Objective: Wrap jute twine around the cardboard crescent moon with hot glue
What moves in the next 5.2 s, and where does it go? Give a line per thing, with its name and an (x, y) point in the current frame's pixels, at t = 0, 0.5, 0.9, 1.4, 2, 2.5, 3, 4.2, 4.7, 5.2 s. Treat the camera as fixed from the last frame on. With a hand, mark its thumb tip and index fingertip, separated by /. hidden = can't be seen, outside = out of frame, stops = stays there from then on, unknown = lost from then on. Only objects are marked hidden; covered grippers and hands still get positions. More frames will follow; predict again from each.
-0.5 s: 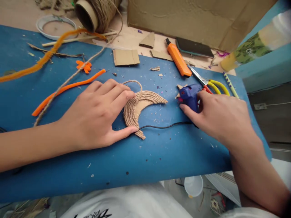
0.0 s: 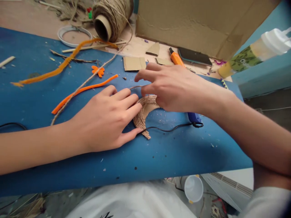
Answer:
jute twine strand: (135, 87) (156, 94) (145, 98) (146, 84) (145, 89) (144, 92) (144, 93) (144, 91) (148, 90) (148, 90)
left hand: (142, 125)/(136, 113) (138, 120)/(125, 124) (141, 117)/(132, 119) (139, 117)/(131, 117) (139, 120)/(134, 119) (140, 117)/(139, 110) (141, 117)/(139, 112) (140, 118)/(138, 113) (140, 117)/(137, 113) (140, 115)/(138, 110)
right hand: (151, 92)/(149, 98) (156, 99)/(166, 109) (149, 91)/(156, 96) (153, 88)/(155, 96) (157, 96)/(161, 103) (158, 102)/(160, 109) (157, 104)/(159, 111) (153, 108)/(149, 110) (166, 78)/(162, 76) (155, 57)/(147, 54)

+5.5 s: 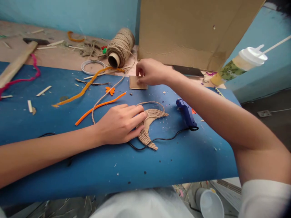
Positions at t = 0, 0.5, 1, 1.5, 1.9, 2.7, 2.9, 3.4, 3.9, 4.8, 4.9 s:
rectangular cardboard scrap: (138, 83) (155, 92) (149, 114) (150, 115) (150, 115) (161, 112) (161, 112) (165, 109) (161, 113) stops
left hand: (144, 124)/(144, 120) (142, 119)/(140, 118) (140, 118)/(133, 123) (141, 118)/(136, 122) (142, 120)/(136, 123) (143, 124)/(150, 119) (144, 124)/(150, 119) (144, 126)/(149, 119) stops
right hand: (140, 83)/(137, 78) (160, 91)/(157, 88) (156, 111)/(150, 113) (156, 112)/(151, 114) (154, 112)/(148, 115) (166, 109)/(159, 111) (167, 110)/(159, 111) (169, 107)/(164, 111) (167, 109)/(163, 114) stops

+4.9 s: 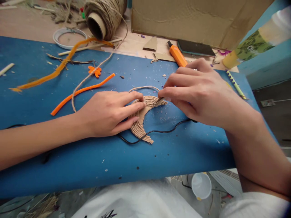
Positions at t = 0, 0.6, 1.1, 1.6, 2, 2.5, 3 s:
rectangular cardboard scrap: (160, 100) (146, 66) (136, 40) stops
red and yellow scissors: (225, 87) (225, 87) (225, 87) (225, 87) (225, 87) (225, 87) (214, 87)
left hand: (137, 115)/(143, 109) (138, 115)/(143, 107) (118, 125)/(104, 122) (78, 139)/(79, 151) (120, 129)/(112, 132) (101, 85)/(100, 82) (146, 103)/(140, 94)
right hand: (169, 95)/(162, 102) (142, 20)/outside (138, 73)/(137, 76) (154, 144)/(154, 148) (153, 145)/(150, 141) (164, 117)/(160, 112) (211, 96)/(217, 87)

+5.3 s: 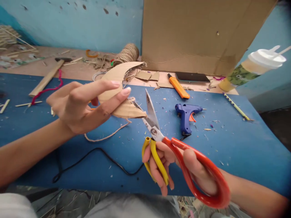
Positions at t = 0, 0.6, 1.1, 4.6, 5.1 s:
twine-covered cardboard crescent moon: (114, 88) (122, 90) (121, 85) hidden hidden
red and yellow scissors: (166, 145) (160, 142) (173, 122) (156, 156) (158, 157)
left hand: (116, 106)/(123, 98) (114, 98)/(121, 84) (120, 91)/(119, 91) unknown
right hand: (196, 157)/(146, 167) (176, 147)/(146, 169) (182, 124)/(153, 134) (156, 215)/(153, 164) outside/(157, 168)

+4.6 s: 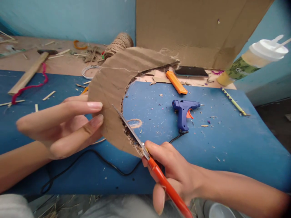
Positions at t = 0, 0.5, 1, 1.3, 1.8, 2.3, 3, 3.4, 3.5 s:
blue hot glue gun: (183, 111) (183, 111) (183, 111) (183, 111) (183, 111) (183, 111) (208, 113) (203, 109) (204, 110)
twine-covered cardboard crescent moon: hidden hidden (104, 83) (132, 103) (134, 106) (134, 111) (145, 113) stops
jute twine strand: (100, 141) (100, 141) (100, 141) (100, 141) (130, 134) (112, 134) (112, 134) (126, 154) (133, 164)
red and yellow scissors: (150, 160) (152, 162) (177, 124) (222, 100) (230, 119) stops
right hand: outside/(149, 164) outside/(153, 169) (166, 136)/(185, 134) (208, 104)/(226, 109) (187, 116)/(187, 115) (153, 132)/(148, 125) (197, 122)/(213, 106) (191, 127)/(195, 116) (190, 123)/(194, 117)

